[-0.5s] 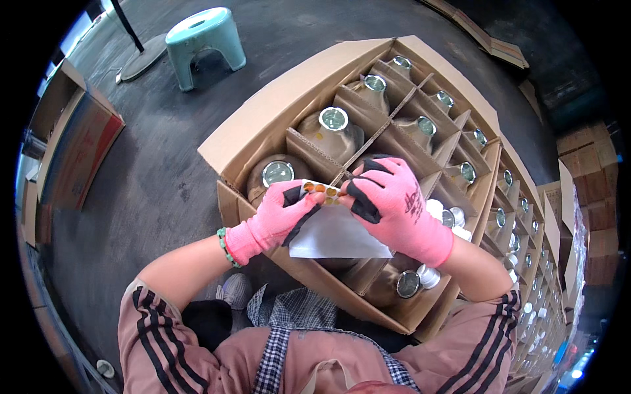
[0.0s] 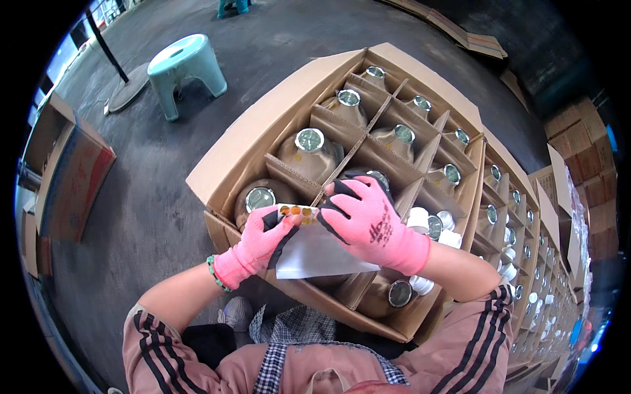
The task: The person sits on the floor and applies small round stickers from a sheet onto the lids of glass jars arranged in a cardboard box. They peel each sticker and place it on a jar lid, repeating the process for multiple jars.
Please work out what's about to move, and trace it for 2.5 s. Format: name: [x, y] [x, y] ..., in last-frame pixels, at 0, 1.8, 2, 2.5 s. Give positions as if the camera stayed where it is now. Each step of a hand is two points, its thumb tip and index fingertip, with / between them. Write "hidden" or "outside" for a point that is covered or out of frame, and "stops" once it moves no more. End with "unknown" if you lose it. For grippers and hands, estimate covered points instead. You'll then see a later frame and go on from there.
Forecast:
white sheet of round gold stickers: [320, 246] [245, 195] [253, 198] [258, 184]
left hand: [298, 218]/[302, 218] [199, 186]/[203, 181] [201, 189]/[205, 184] [212, 174]/[218, 175]
right hand: [336, 231]/[324, 215] [372, 85]/[373, 81] [372, 88]/[369, 84] [377, 71]/[382, 60]

